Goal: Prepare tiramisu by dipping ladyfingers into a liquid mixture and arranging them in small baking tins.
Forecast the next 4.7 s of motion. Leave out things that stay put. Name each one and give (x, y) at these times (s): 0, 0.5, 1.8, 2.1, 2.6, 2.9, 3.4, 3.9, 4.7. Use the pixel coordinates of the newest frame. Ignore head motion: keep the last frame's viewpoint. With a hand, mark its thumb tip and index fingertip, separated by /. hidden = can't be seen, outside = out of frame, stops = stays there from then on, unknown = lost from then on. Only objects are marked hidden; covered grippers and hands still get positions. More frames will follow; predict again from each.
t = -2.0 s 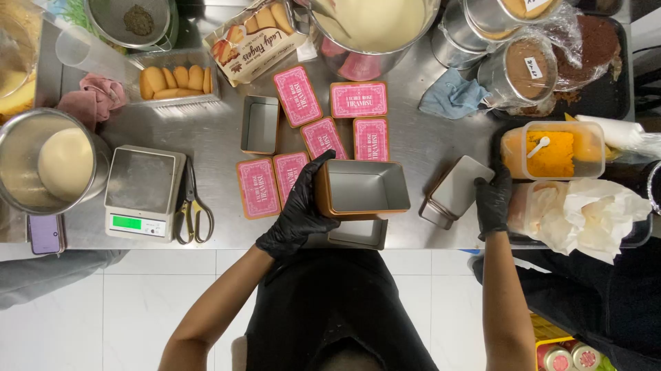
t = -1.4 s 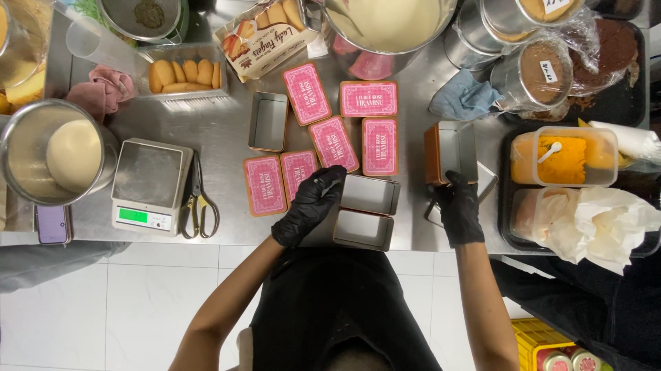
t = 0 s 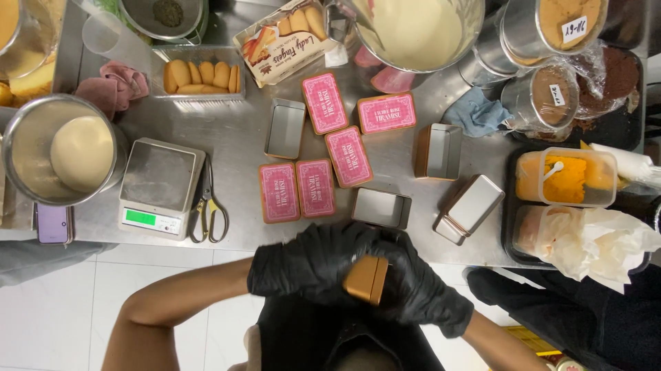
gold rectangular tin: (365, 279) (390, 174) (400, 154) stops
gold rectangular tin: (349, 157) (349, 157) (339, 149) (337, 150) (334, 190) (358, 254) (311, 226) (346, 152) (352, 152)
gold rectangular tin: (316, 188) (316, 188) (316, 188) (316, 188) (316, 188) (316, 188) (316, 188) (316, 188) (297, 183)
pink tiramisu tin lid: (381, 281) (494, 205) (477, 195) stops
pink tiramisu tin lid: (349, 156) (349, 156) (338, 148) (336, 149) (351, 188) (371, 256) (436, 272) (478, 191) (435, 201)
pink tiramisu tin lid: (316, 188) (316, 188) (316, 188) (316, 188) (316, 188) (316, 188) (316, 188) (316, 188) (294, 182)
left hand: (347, 292)/(375, 235) (386, 207)/(377, 153) (314, 190)/(311, 174) (316, 196)/(310, 170) (330, 197)/(307, 124) (343, 285)/(363, 224) (298, 248)/(308, 181) (359, 184)/(330, 161) (282, 223)/(276, 194)
right hand: (378, 303)/(376, 250) (505, 203)/(522, 179) (328, 181)/(354, 131) (326, 188)/(353, 130) (356, 234)/(374, 162) (362, 288)/(367, 220) (453, 280)/(466, 258) (450, 199)/(476, 208) (311, 223)/(277, 162)

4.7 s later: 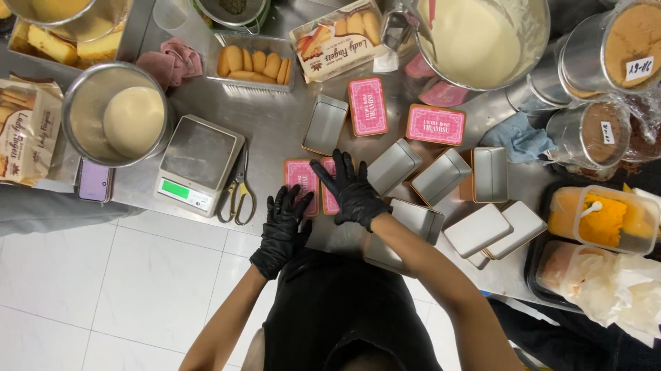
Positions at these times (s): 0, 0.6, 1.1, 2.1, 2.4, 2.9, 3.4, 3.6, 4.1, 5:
gold rectangular tin: (333, 185) (346, 190) (393, 261) (326, 201) (334, 201) (348, 200) stops
pink tiramisu tin lid: (477, 230) (477, 230) (477, 230) (477, 230) (477, 230) (477, 230) (459, 224) (460, 229) (495, 229) (535, 205)
pink tiramisu tin lid: (333, 185) (352, 196) (418, 271) (446, 266) (442, 260) (479, 272) (530, 228) (527, 228) hidden hidden
left hand: (309, 222)/(308, 193) (349, 228)/(328, 179) (372, 284)/(399, 264) (329, 227)/(289, 198) (338, 228)/(308, 199) (416, 244)/(428, 219) (438, 215)/(434, 213) (437, 223)/(433, 220) (478, 223)/(472, 220) (497, 239)/(495, 213)
right hand: (337, 227)/(315, 161) (329, 230)/(360, 151) (364, 315)/(397, 230) (471, 247)/(496, 234) (425, 256)/(441, 242) (492, 269)/(503, 258) (534, 219)/(553, 200) (527, 215)/(540, 199) (532, 227)/(531, 212) (529, 211)/(563, 206)

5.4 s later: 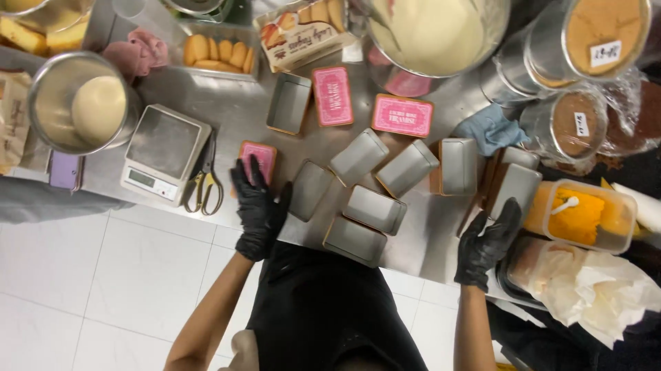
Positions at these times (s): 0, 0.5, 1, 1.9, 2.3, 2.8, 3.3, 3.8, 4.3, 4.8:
gold rectangular tin: (256, 167) (268, 195) (300, 297) (268, 157) stops
gold rectangular tin: (333, 97) (333, 97) (333, 97) (333, 97) (339, 95) (321, 171) (344, 294) (300, 138) (350, 105) (348, 107)
gold rectangular tin: (402, 115) (402, 115) (402, 115) (402, 115) (402, 115) (402, 115) (402, 115) (402, 115) (402, 115) (419, 120)
pink tiramisu tin lid: (514, 194) (526, 200) stops
pink tiramisu tin lid: (256, 167) (263, 195) (310, 299) (495, 236) (493, 236) (493, 236) (493, 236) (493, 236) hidden hidden
pink tiramisu tin lid: (333, 97) (333, 97) (333, 97) (333, 97) (339, 95) (342, 168) (370, 310) (485, 289) (498, 237) (500, 238)
pink tiramisu tin lid: (402, 115) (402, 115) (402, 115) (402, 115) (402, 115) (402, 115) (402, 115) (402, 115) (402, 115) (419, 118)
left hand: (289, 186)/(250, 157) (261, 225)/(229, 150) (280, 292)/(300, 242) (271, 189)/(227, 152) (272, 181)/(245, 149) (298, 187)/(288, 111) (321, 300)/(365, 258) (296, 172)/(284, 103) (352, 134)/(320, 83) (395, 142)/(403, 85)
right hand: (485, 213)/(510, 202) (276, 213)/(263, 166) (304, 303)/(302, 258) (482, 257)/(491, 250) (321, 126)/(352, 86) (333, 224)/(368, 148) (341, 345)/(367, 270) (490, 300)/(521, 278) (491, 263)/(497, 260) (458, 278)/(490, 272)

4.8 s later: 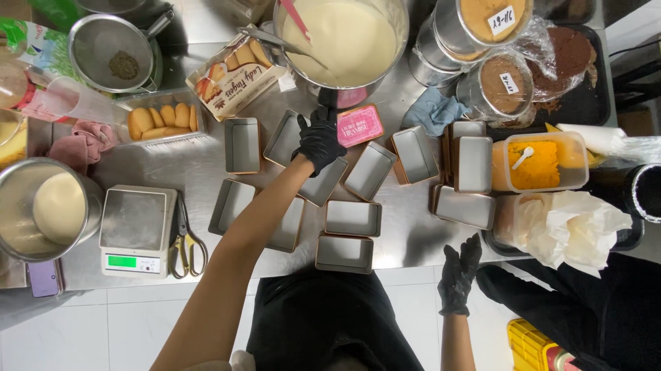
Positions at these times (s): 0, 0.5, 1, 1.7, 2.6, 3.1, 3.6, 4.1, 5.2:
gold rectangular tin: (370, 171) (370, 171) (370, 171) (370, 171) (370, 171) (370, 171) (368, 151) (343, 140) (344, 142)
gold rectangular tin: (325, 180) (325, 180) (325, 180) (325, 180) (325, 180) (329, 153) (314, 146) stops
gold rectangular tin: (286, 225) (286, 225) (286, 225) (286, 225) (286, 225) (286, 225) (286, 225) (286, 225) (280, 208)
gold rectangular tin: (231, 206) (231, 206) (231, 206) (231, 206) (231, 206) (231, 206) (231, 206) (231, 206) (243, 217)
gold rectangular tin: (286, 137) (286, 137) (286, 137) (286, 137) (286, 137) (286, 137) (290, 136) (273, 149) (273, 145)
gold rectangular tin: (357, 127) (384, 155) (336, 314) (159, 167) (199, 159) stops
gold rectangular tin: (353, 218) (353, 218) (353, 218) (353, 218) (353, 217) (386, 216) (369, 210) stops
gold rectangular tin: (344, 254) (344, 254) (344, 254) (344, 254) (341, 252) (350, 219) (334, 206) stops
pink tiramisu tin lid: (357, 126) (386, 165) (360, 313) (471, 232) (471, 205) stops
left hand: (345, 153)/(332, 101) (364, 186)/(370, 141) (325, 319)/(346, 247) (183, 194)/(118, 174) (305, 228)/(305, 198) (327, 187)/(324, 164) (288, 193)/(294, 156) (282, 187)/(284, 163) (271, 217)/(252, 188)
right hand: (449, 252)/(473, 237) (415, 241)/(444, 210) (352, 333)/(343, 271) (494, 235)/(499, 221) (362, 242)/(360, 229) (368, 227)/(374, 229) (352, 169)/(363, 151) (342, 167)/(338, 145) (464, 170)/(471, 168)

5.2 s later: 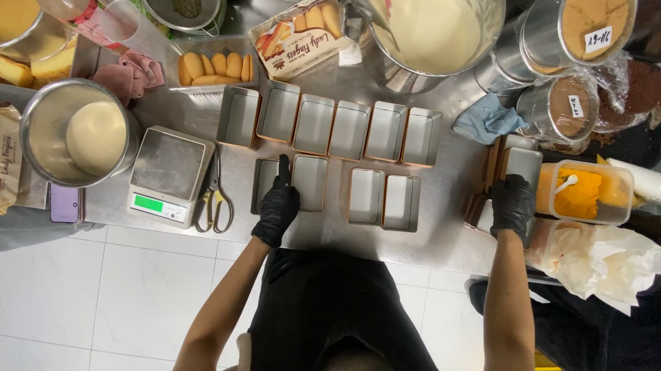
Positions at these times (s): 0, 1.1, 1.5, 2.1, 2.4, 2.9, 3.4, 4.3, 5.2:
gold rectangular tin: (270, 185) (339, 186) stops
gold rectangular tin: (239, 116) (224, 121) (269, 185) (273, 178) (247, 171) stops
gold rectangular tin: (401, 202) (411, 192) (426, 193) stops
steel bowl of dipping liquid: (76, 133) (76, 133) (76, 133) (76, 133) (76, 133) (67, 140) (157, 177) (231, 166) (188, 159)
clear plastic tray of ladyfingers: (213, 67) (213, 67) (213, 67) (213, 67) (213, 67) (213, 67) (213, 67) (213, 67) (182, 116)
left hand: (293, 191)/(281, 158) (260, 165)/(253, 141) (282, 216)/(283, 214) (284, 175)/(277, 146) (180, 181)/(181, 171) (78, 184)/(90, 178) (104, 222)/(112, 227) (206, 204)/(207, 194) (106, 144)/(137, 127)
right hand: (498, 181)/(504, 181) (373, 241)/(387, 208) (310, 233)/(313, 204) (308, 219)/(332, 191) (253, 204)/(250, 178) (227, 151)/(233, 148) (214, 196)/(217, 179) (247, 169)/(238, 167) (200, 137)/(170, 125)

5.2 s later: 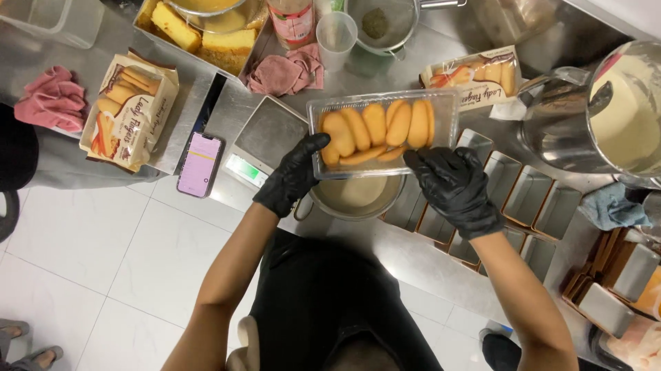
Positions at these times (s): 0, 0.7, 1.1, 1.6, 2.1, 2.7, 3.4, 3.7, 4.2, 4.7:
clear plastic tray of ladyfingers: (381, 132) (292, 184) (261, 148) (281, 159) (298, 173) (292, 161) (261, 136) (263, 136) (257, 129) (253, 122)
ladyfinger biscuit: (362, 157) (299, 191) (350, 158) hidden hidden hidden hidden hidden hidden hidden
ladyfinger biscuit: hidden hidden hidden hidden (321, 162) (353, 141) (328, 156) (321, 161) (338, 168) (338, 168)
ladyfinger biscuit: hidden hidden hidden hidden hidden (335, 150) (345, 159) (350, 164) (357, 171) (357, 171)
left hand: (324, 140)/(332, 126) (251, 182)/(260, 169) (212, 162)/(219, 149) (239, 167)/(240, 145) (264, 178)/(267, 153) (235, 164)/(246, 159) (220, 153)/(235, 147) (223, 156)/(240, 160) (217, 152)/(235, 163) (212, 149)/(229, 140)
right hand: (424, 169)/(409, 151) (316, 202)/(312, 187) (363, 165)/(364, 163) (351, 166)/(352, 151) (327, 172)/(320, 144) (337, 151)/(342, 131) (327, 175)/(322, 159) (328, 165)/(329, 143) (368, 161)/(371, 148) (384, 165)/(387, 150)

